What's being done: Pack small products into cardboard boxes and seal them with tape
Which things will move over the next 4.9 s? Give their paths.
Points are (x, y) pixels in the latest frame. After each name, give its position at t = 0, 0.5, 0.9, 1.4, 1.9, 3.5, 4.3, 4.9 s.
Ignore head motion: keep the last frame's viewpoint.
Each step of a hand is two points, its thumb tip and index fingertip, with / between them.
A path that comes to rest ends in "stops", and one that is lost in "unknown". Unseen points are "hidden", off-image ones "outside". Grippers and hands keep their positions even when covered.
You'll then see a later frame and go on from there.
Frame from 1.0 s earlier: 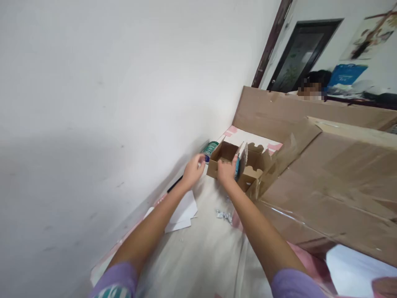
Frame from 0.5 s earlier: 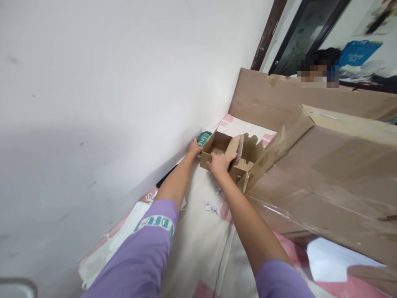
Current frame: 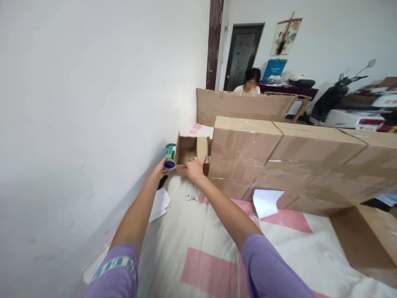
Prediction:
green can with lid: (170, 155) (127, 220) (149, 237) outside (237, 273) hidden (222, 239) (222, 239)
small oblong cardboard box: (191, 155) (211, 238) (241, 270) (242, 277) (241, 262) (221, 247) (215, 241) (215, 241)
left hand: (168, 157)/(169, 159) (113, 253)/(132, 214) outside/(155, 224) outside/(263, 280) outside/(208, 285) (226, 283)/(231, 258) (287, 291)/(270, 246) (288, 292)/(272, 247)
right hand: (185, 169)/(185, 168) (252, 273)/(258, 291) outside outside/(343, 276) (247, 296)/(234, 264) (289, 265)/(287, 277) outside (286, 266)/(285, 279)

